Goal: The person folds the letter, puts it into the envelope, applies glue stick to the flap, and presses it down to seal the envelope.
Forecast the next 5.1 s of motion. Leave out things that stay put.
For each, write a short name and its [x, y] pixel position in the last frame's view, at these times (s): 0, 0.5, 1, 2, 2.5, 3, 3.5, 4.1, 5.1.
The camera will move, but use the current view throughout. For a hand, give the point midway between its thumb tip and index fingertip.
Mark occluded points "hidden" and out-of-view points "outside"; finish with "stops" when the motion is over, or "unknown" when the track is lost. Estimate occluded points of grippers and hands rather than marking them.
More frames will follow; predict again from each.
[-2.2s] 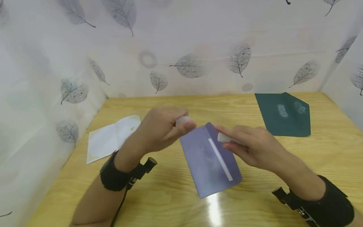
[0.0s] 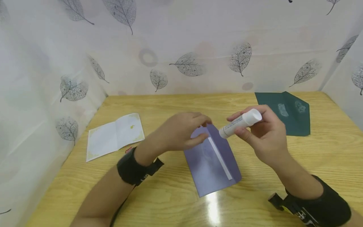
purple envelope: [210, 160] [210, 160] [210, 160] [210, 160] [210, 160] [210, 160] [210, 160] [212, 159] [229, 178]
white glue stick: [240, 123] [244, 127] [240, 128] [243, 133] [245, 129] [243, 129] [246, 127] [251, 118] [223, 152]
left hand: [208, 129] [225, 138] [227, 149] [226, 150] [227, 144] [224, 143] [224, 144] [197, 143] [208, 161]
right hand: [238, 123] [246, 125] [239, 127] [242, 130] [246, 128] [243, 128] [247, 125] [247, 110] [217, 153]

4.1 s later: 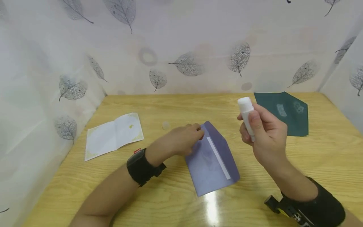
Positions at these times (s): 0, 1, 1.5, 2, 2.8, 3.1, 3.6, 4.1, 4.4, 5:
purple envelope: [210, 159] [227, 178] [230, 181] stops
white glue stick: [248, 119] [221, 152] [218, 156] [218, 162] [229, 173] [225, 168] [217, 159] [223, 167] [226, 168] [219, 159]
left hand: [195, 143] [207, 161] [205, 164] stops
right hand: [245, 110] [215, 153] [214, 159] [216, 166] [224, 173] [220, 169] [211, 163] [220, 171] [223, 170] [215, 163]

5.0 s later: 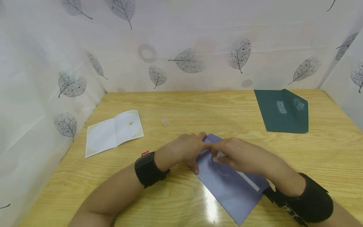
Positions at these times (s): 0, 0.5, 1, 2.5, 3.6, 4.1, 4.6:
purple envelope: [231, 178] [231, 179] [226, 177] [210, 155] stops
white glue stick: [219, 156] [228, 169] [228, 147] [227, 128] [237, 126] stops
left hand: [206, 162] [206, 161] [203, 158] [215, 144] [218, 147] [225, 139] [216, 134]
right hand: [215, 160] [220, 165] [220, 149] [224, 126] [232, 126] [238, 125] [235, 127]

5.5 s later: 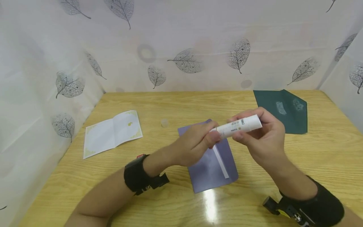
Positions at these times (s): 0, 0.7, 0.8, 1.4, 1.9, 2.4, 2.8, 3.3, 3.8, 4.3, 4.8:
white glue stick: [237, 127] [233, 129] [233, 129] [234, 129] [231, 130] [230, 131] [237, 128] [230, 131] [227, 138] [225, 137] [224, 141]
translucent glue stick cap: [165, 123] [165, 123] hidden hidden hidden hidden hidden hidden hidden [206, 130] [211, 132]
left hand: [219, 139] [209, 128] [205, 124] [189, 118] [174, 122] [173, 126] [188, 121] [202, 120] [208, 121] [216, 121] [219, 128]
right hand: [236, 127] [233, 127] [233, 127] [232, 127] [229, 127] [228, 129] [231, 120] [224, 128] [221, 136] [219, 136] [218, 139]

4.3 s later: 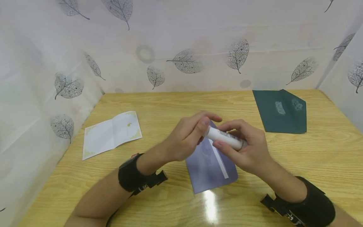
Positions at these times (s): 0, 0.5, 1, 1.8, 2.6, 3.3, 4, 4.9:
white glue stick: [224, 137] [223, 141] [222, 138] [186, 107] [173, 110] [171, 112] [169, 115] [169, 115]
translucent glue stick cap: [205, 130] [210, 133] [209, 130] hidden hidden hidden [168, 108] [168, 108]
left hand: [215, 121] [218, 128] [220, 127] [189, 105] [171, 110] [179, 105] [196, 147] [197, 157]
right hand: [218, 137] [217, 140] [218, 136] [215, 139] [227, 155] [227, 156] [232, 141] [218, 164]

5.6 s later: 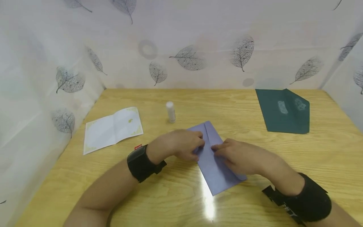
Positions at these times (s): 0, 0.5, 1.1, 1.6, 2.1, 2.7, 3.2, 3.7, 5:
left hand: [199, 155] [198, 155] [202, 152] [202, 152] [201, 152] [202, 154] [202, 153] [203, 153] [203, 140]
right hand: [220, 157] [221, 155] [219, 155] [218, 156] [217, 156] [219, 159] [219, 158] [223, 162] [226, 166]

